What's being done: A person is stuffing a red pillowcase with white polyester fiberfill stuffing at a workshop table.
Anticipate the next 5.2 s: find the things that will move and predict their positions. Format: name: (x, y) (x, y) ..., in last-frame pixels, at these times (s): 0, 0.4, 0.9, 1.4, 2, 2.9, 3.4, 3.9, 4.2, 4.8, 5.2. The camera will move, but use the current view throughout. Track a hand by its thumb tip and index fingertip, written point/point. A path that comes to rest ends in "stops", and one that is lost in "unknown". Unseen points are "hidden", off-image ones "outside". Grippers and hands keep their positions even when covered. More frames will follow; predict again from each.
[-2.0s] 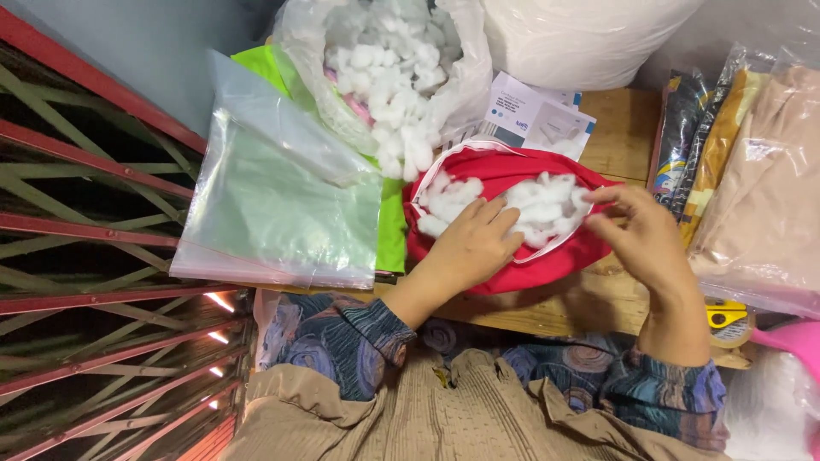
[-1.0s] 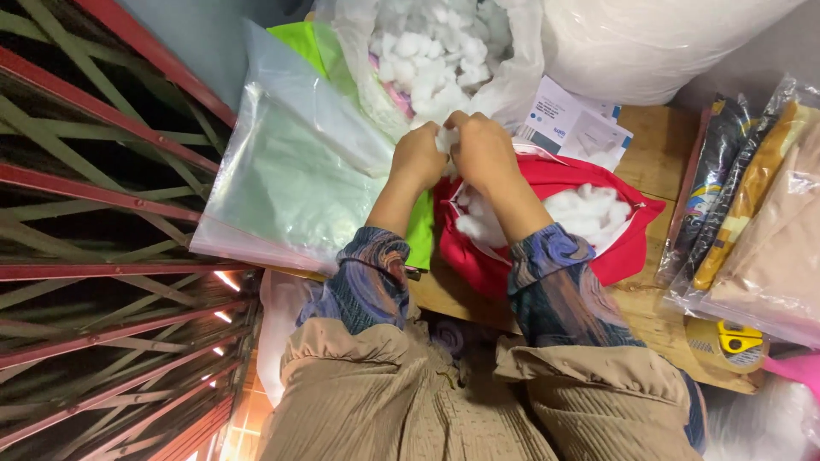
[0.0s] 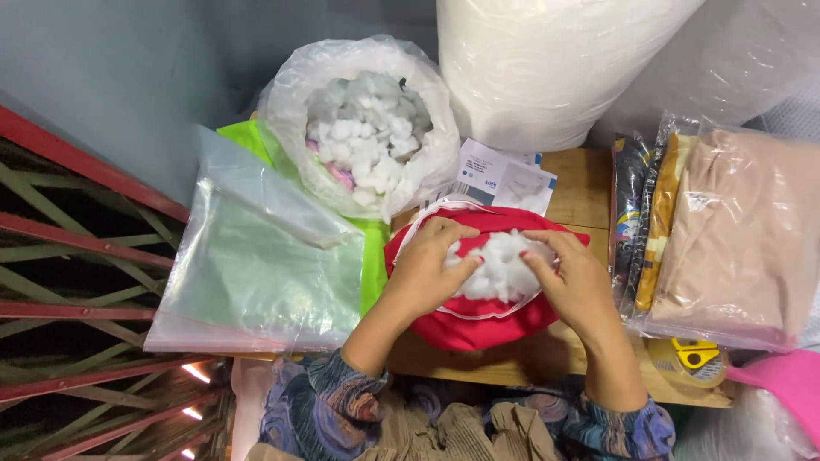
clump of white fiberfill: (500, 262) (508, 267) (519, 256) (509, 258) (515, 258) (517, 269) (509, 266) (506, 263) (495, 276) (474, 263) (473, 264)
left hand: (472, 264)/(477, 233) (478, 277)/(494, 264) (446, 256)/(469, 240) (465, 268)/(491, 234) (485, 269)/(494, 261) (508, 305)/(508, 257) (483, 266)/(488, 258) (470, 269)/(481, 228) (462, 292)/(478, 272) (448, 269)/(449, 232) (439, 287)/(446, 261)
right hand: (528, 259)/(524, 236) (523, 278)/(509, 256) (589, 230)/(574, 213) (550, 253)/(550, 224) (534, 244)/(541, 243) (533, 294)/(529, 259) (516, 278)/(517, 273) (532, 250)/(542, 249) (521, 276)/(513, 263) (501, 266)/(496, 235) (460, 292)/(452, 259)

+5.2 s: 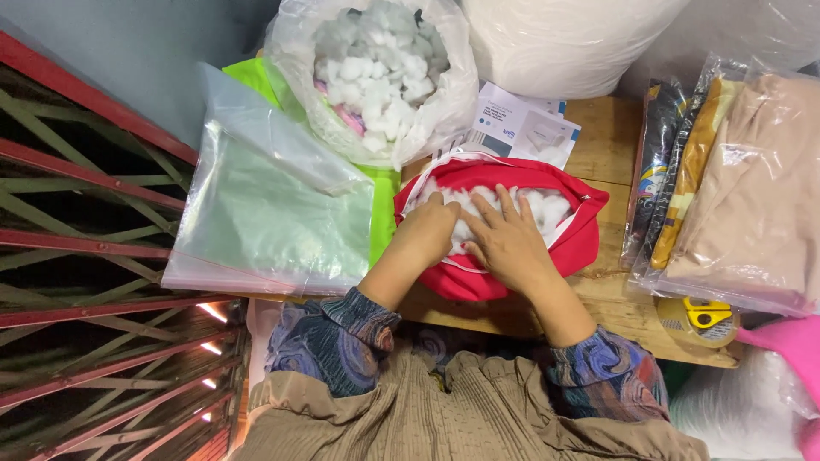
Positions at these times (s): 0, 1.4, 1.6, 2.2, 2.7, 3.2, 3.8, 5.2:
clump of white fiberfill: (480, 218) (501, 223) (502, 222) (502, 223) (497, 225) (467, 220) hidden hidden
clump of white fiberfill: hidden hidden hidden hidden hidden (371, 97) (393, 109) (414, 79)
left hand: (445, 240)/(454, 215) (511, 236)/(520, 202) (496, 237)/(510, 206) (495, 232)/(504, 207) (488, 233)/(491, 202) (380, 122)/(366, 95) (396, 138)/(398, 119) (392, 113)/(385, 89)
right hand: (466, 245)/(460, 212) (526, 248)/(517, 218) (522, 249)/(510, 218) (524, 237)/(514, 211) (502, 235)/(496, 205) (493, 179)/(491, 147) (399, 124)/(402, 109) (419, 53)/(419, 54)

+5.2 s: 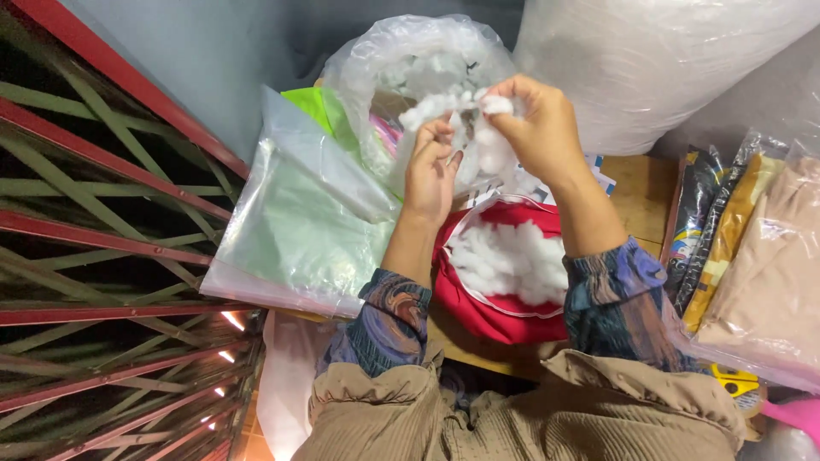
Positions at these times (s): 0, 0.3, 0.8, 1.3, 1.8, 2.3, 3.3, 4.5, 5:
red zippered pillowcase: (506, 269) (506, 269) (506, 269) (506, 269) (506, 269) (524, 275) (525, 273) (532, 276) (532, 276)
clump of white fiberfill: (477, 128) (506, 164) (575, 256) (559, 252) (556, 258) (534, 268) (533, 265) (536, 265) hidden
left hand: (448, 155)/(445, 133) (453, 122)/(419, 100) (503, 171)/(502, 150) (541, 256)/(552, 230) (503, 243)/(529, 209) (511, 291)/(514, 278) (520, 298)/(525, 264) (551, 183)/(559, 166) (527, 194)/(530, 194)
right hand: (486, 106)/(486, 107) (490, 132)/(494, 135) (585, 245)/(583, 234) (565, 275)/(564, 216) (609, 260)/(601, 231) (549, 285)/(542, 266) (552, 289)/(545, 254) (607, 203)/(603, 187) (585, 208)/(579, 202)

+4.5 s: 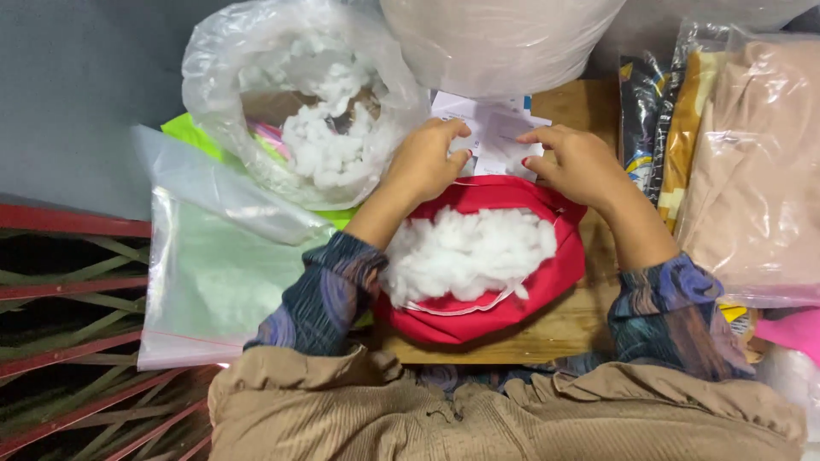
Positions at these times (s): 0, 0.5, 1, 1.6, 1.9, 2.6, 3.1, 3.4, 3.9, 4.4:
small tuft of white fiberfill: (528, 164) (520, 167) (510, 150) (463, 152) (480, 187) (464, 248) hidden hidden hidden hidden
left hand: (465, 155)/(469, 133) (456, 164)/(460, 163) (452, 147)/(460, 142) (451, 138)/(452, 143) (458, 183)/(454, 190) (429, 251)/(425, 250) (454, 279)/(459, 241) (444, 280)/(452, 251) (466, 285)/(460, 238) (478, 286)/(484, 242)
right hand: (530, 163)/(523, 144) (521, 164)/(514, 158) (515, 149)/(509, 142) (475, 153)/(470, 140) (508, 196)/(497, 175) (492, 254)/(485, 220) (467, 265)/(462, 248) (472, 265)/(463, 253) (486, 262)/(476, 241) (531, 296)/(509, 253)

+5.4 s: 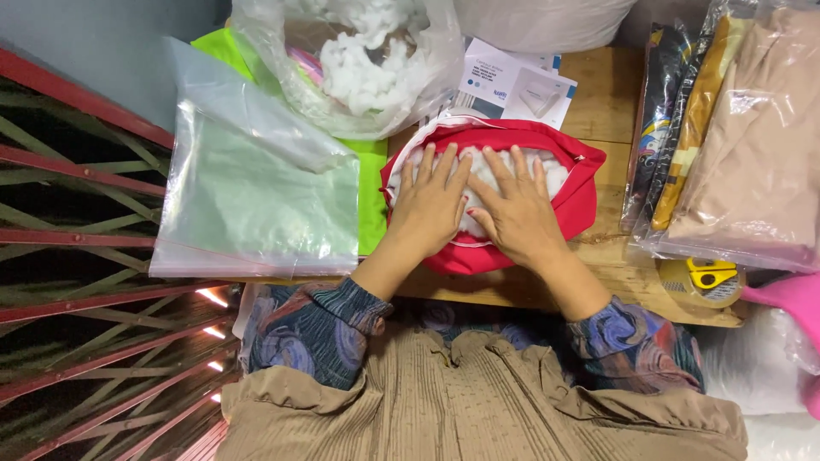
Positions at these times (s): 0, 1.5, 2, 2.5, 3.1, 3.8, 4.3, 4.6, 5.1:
red zippered pillowcase: (489, 195) (491, 193) (490, 195) (488, 193) (492, 193) (501, 188) (506, 198) (496, 199) (485, 190)
left hand: (461, 200)/(467, 158) (468, 217)/(472, 199) (460, 206)/(462, 203) (471, 189)/(466, 149) (400, 150)/(400, 128) (376, 166)/(367, 170) (428, 160)/(425, 146) (486, 215)/(497, 189) (455, 190)/(462, 157)
right hand: (468, 211)/(465, 176) (494, 210)/(487, 195) (497, 211)/(489, 203) (488, 187)/(489, 148) (606, 149)/(606, 118) (657, 147)/(651, 142) (641, 140)/(636, 118) (495, 202)/(495, 177) (501, 192)/(500, 154)

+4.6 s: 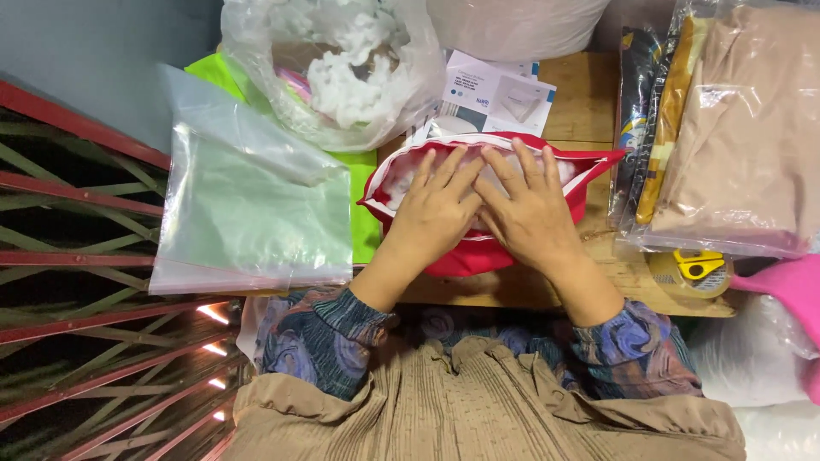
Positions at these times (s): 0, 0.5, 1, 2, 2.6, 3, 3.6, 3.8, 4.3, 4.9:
large clump of white fiberfill: (350, 90) (350, 90) (350, 90) (350, 90) (375, 87) (340, 44) (419, 38) (485, 97) (487, 164) (489, 154)
left hand: (471, 217)/(480, 191) (442, 195)/(446, 163) (451, 200)/(457, 170) (355, 92)/(341, 65) (367, 102)/(369, 81) (314, 44)/(316, 28) (392, 47)/(406, 12) (443, 108)/(470, 88) (433, 175)/(455, 163) (460, 184)/(463, 170)
right hand: (478, 204)/(476, 180) (486, 195)/(483, 159) (465, 198)/(457, 170) (442, 138)/(429, 115) (387, 114)/(376, 86) (368, 32)/(352, 14) (439, 37)/(443, 11) (512, 107)/(523, 74) (519, 165)/(518, 142) (487, 186)/(506, 137)

